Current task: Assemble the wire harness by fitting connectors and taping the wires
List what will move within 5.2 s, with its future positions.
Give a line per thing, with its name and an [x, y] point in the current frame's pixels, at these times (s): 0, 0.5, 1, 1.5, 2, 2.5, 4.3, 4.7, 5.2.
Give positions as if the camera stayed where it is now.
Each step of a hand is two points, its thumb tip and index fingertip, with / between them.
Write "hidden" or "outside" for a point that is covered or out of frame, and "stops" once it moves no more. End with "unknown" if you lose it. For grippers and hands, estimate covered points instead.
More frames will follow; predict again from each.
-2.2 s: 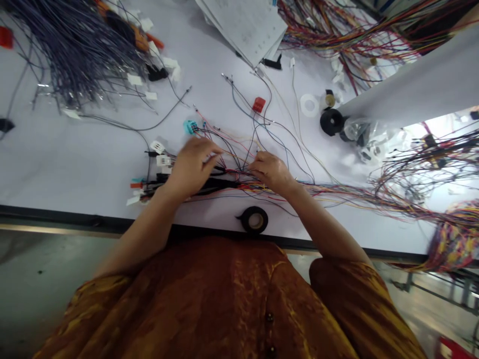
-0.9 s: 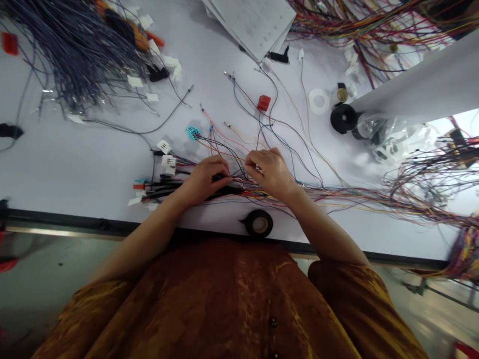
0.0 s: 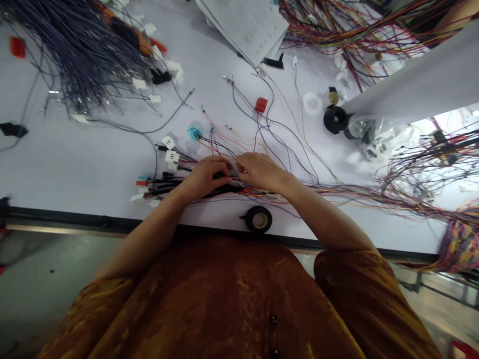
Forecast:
left hand: [232, 178]/[229, 180] [231, 169]/[233, 170] [227, 164]/[227, 164] [227, 170]/[228, 169] [199, 141]/[202, 125] [192, 119]/[195, 118] [188, 120]/[190, 129] [189, 121]/[190, 128] [186, 120]/[190, 122]
right hand: [239, 172]/[239, 172] [247, 166]/[240, 170] [242, 169]/[238, 165] [233, 153]/[229, 163] [233, 131]/[230, 136] [215, 127]/[218, 134] [309, 165]/[309, 167] [288, 106]/[288, 97] [303, 98]/[305, 82]

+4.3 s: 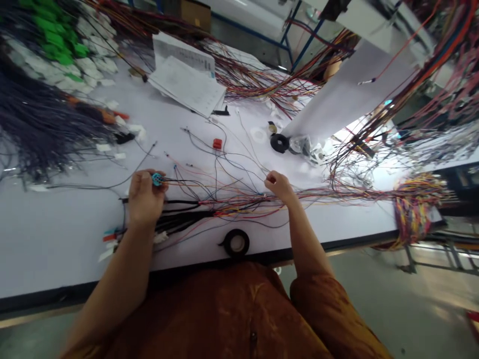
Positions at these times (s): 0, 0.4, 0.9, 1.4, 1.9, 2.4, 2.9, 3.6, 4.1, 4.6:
multicolored wire harness: [217, 206] [214, 208] [207, 206] [202, 205] [200, 207] [201, 208] [199, 208] [199, 210] [206, 211] [206, 214]
light blue connector: [157, 179] [158, 179] [151, 178] [148, 178] [141, 177] [142, 177] [142, 177] [136, 183] [134, 189] [138, 192]
left hand: [151, 169]/[154, 176] [153, 170]/[154, 175] [149, 170]/[154, 170] [148, 169]/[154, 170] [144, 167]/[152, 168] [145, 169]/[155, 168] [155, 171]/[162, 168] [138, 168]/[150, 180] [153, 180]/[148, 187] [158, 186]/[152, 181]
right hand: [268, 182]/[268, 183] [232, 145]/[231, 138] [237, 139]/[237, 129] [210, 139]/[199, 128] [160, 172]/[164, 176] [170, 177]/[173, 183] [165, 174]/[170, 182] [155, 187]/[161, 192] [170, 193]/[174, 201] [174, 195]/[175, 202]

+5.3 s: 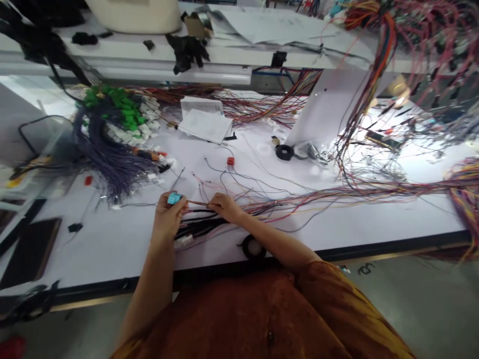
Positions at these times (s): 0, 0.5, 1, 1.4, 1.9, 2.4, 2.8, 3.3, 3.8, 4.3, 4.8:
light blue connector: [174, 198] [176, 191] [183, 189] stops
left hand: [186, 197]/[176, 193] [167, 189]/[170, 186] [170, 216]/[169, 207] [168, 214]/[171, 206] [198, 206]/[199, 204] [213, 204]/[213, 205] [212, 199]/[210, 204] [211, 199]/[209, 205] [210, 201]/[209, 209] [210, 203]/[209, 208] [208, 205]/[210, 208]
right hand: [207, 206]/[208, 211] [209, 202]/[209, 208] [209, 200]/[210, 206] [208, 199]/[204, 197] [205, 203]/[204, 202] [222, 208]/[218, 207] [218, 208]/[217, 209] [215, 205]/[217, 211] [218, 201]/[219, 206] [216, 203]/[215, 208] [216, 204]/[215, 208]

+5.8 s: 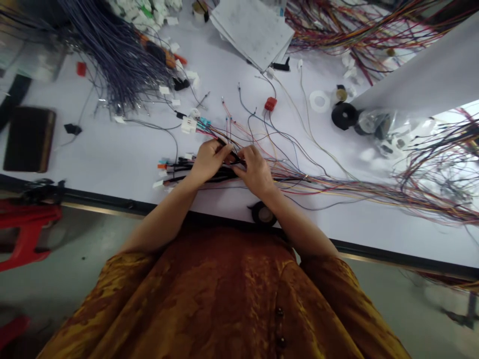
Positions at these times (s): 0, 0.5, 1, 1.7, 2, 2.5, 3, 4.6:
strip of black tape: [232, 153] [229, 152] [228, 154] [237, 154] [236, 142] [227, 158] [227, 157] [227, 152]
left hand: [234, 145]/[231, 155] [233, 145]/[229, 153] [235, 156]/[233, 160] [231, 147]/[228, 155] unknown
right hand: [236, 165]/[237, 159] [240, 157]/[238, 163] [230, 144]/[232, 150] [239, 155]/[240, 158] [231, 147]/[236, 150] [234, 167]/[234, 155] [231, 165]/[235, 163] [232, 158]/[234, 154]

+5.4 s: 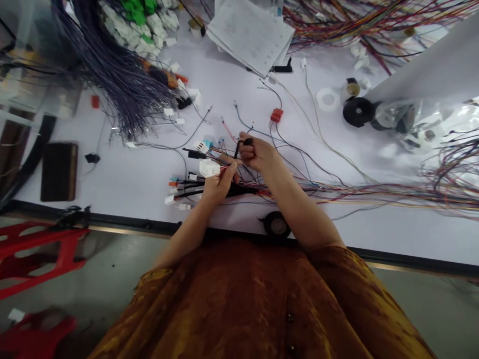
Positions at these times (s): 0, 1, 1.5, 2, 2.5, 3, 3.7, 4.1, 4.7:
multicolored wire harness: [254, 185] [250, 188] [253, 187] [254, 184] [241, 181] [250, 187] [250, 189] [245, 189] [260, 188]
light blue connector: [208, 144] [204, 143] [208, 145] [207, 147] [197, 151] stops
strip of black tape: hidden [223, 172] [236, 170] [264, 119] [207, 155] [157, 149] [117, 145] stops
left hand: [235, 163]/[237, 170] [222, 161]/[226, 159] [227, 153]/[230, 158] [219, 146]/[226, 154] [210, 162]/[205, 149] unknown

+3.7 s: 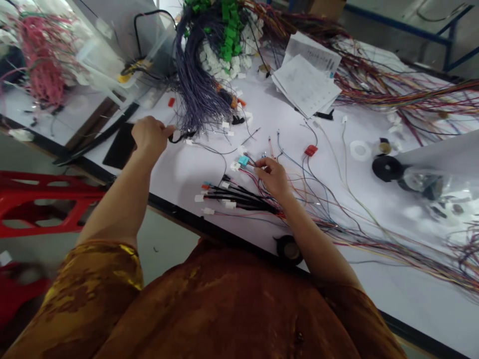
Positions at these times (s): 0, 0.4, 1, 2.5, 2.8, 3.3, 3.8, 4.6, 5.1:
left hand: [177, 134]/[168, 134] [172, 132]/[166, 130] [164, 136]/[164, 133] [263, 169]/[258, 174] [268, 168]/[264, 170] [269, 162]/[265, 166] [262, 164]/[253, 171] [255, 178]/[248, 180] [248, 177]/[244, 177]
right hand: [256, 169]/[256, 168] [273, 164]/[274, 162] [358, 191]/[357, 198] [262, 172]/[262, 176] [261, 146]/[263, 151] [259, 141]/[257, 144] [257, 164]/[253, 165] [253, 184]/[253, 193] [297, 249]/[298, 242]

